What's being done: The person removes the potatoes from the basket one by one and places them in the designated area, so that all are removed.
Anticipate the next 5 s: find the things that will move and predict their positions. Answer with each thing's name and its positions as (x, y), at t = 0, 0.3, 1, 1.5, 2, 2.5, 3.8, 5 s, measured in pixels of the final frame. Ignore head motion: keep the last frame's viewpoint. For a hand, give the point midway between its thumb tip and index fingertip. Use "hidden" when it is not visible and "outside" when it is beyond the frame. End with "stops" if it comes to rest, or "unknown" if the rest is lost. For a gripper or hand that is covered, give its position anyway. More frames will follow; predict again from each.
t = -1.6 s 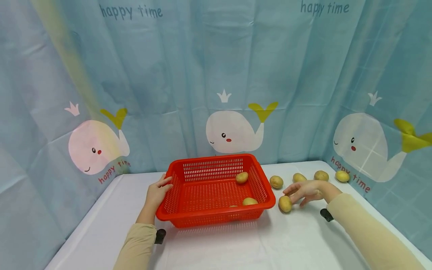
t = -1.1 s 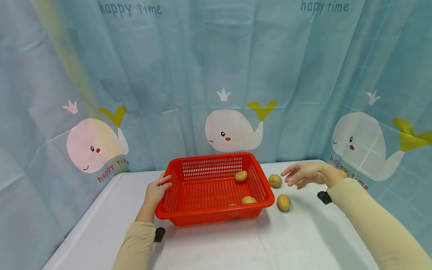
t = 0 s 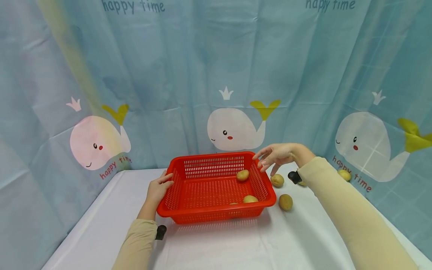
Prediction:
yellow potato: (234, 206) (234, 206) (234, 206) (234, 206) hidden hidden hidden (234, 175)
right hand: (254, 163) (245, 165) (223, 175) (218, 195) (221, 207) (224, 208) (222, 211) (226, 175)

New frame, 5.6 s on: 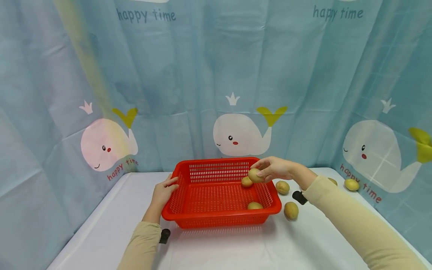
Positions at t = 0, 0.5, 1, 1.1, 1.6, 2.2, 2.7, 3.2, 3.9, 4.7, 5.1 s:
yellow potato: (257, 175) (267, 179) (278, 180) (281, 181) (292, 180) (310, 189) (316, 200) (320, 209) stops
right hand: (250, 174) (262, 177) (274, 178) (277, 178) (288, 178) (306, 186) (312, 198) (317, 206) (318, 204) (320, 189) (304, 176)

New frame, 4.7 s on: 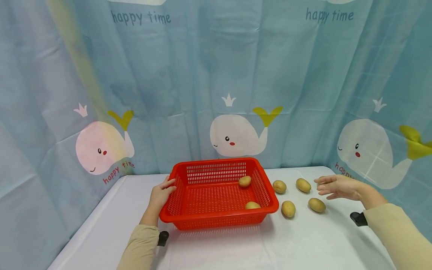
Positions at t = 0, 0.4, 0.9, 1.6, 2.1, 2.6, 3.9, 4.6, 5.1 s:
yellow potato: (252, 206) (252, 206) (252, 206) (252, 206) (252, 206) (252, 206) (245, 209) (234, 210) (232, 210)
right hand: (316, 187) (301, 175) (274, 165) (239, 174) (231, 186) (229, 194) (234, 205) (228, 212) (224, 212)

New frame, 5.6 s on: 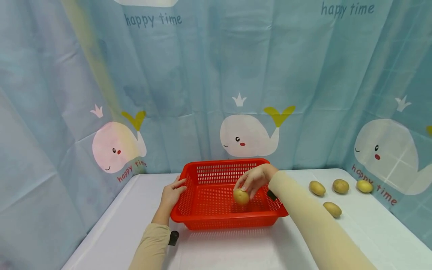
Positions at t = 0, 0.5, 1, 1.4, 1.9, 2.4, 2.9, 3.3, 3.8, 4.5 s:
yellow potato: (241, 196) (249, 179) (259, 169) (267, 169) (283, 171) (303, 174) (316, 175) (330, 177) (344, 185) (355, 196)
right hand: (235, 194) (242, 178) (254, 167) (262, 165) (280, 167) (299, 170) (313, 172) (328, 174) (341, 183) (354, 193)

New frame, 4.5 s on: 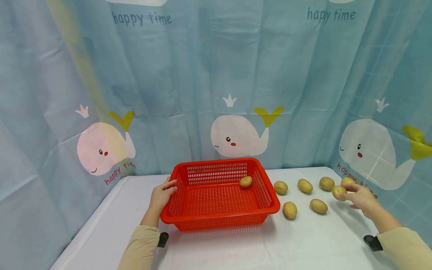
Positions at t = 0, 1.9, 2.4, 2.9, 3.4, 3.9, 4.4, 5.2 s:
yellow potato: (340, 193) (339, 202) stops
right hand: (339, 190) (333, 198) unknown

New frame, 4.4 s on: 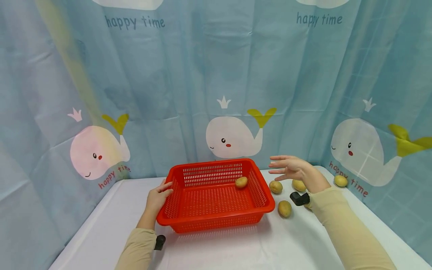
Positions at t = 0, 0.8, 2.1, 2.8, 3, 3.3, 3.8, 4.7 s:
small yellow potato: (241, 182) (241, 182) (238, 181) (233, 183) (233, 183) (236, 177) (242, 168) (257, 165)
right hand: (268, 161) (243, 163) (238, 183) (233, 184) (232, 182) (234, 177) (239, 168) (254, 164)

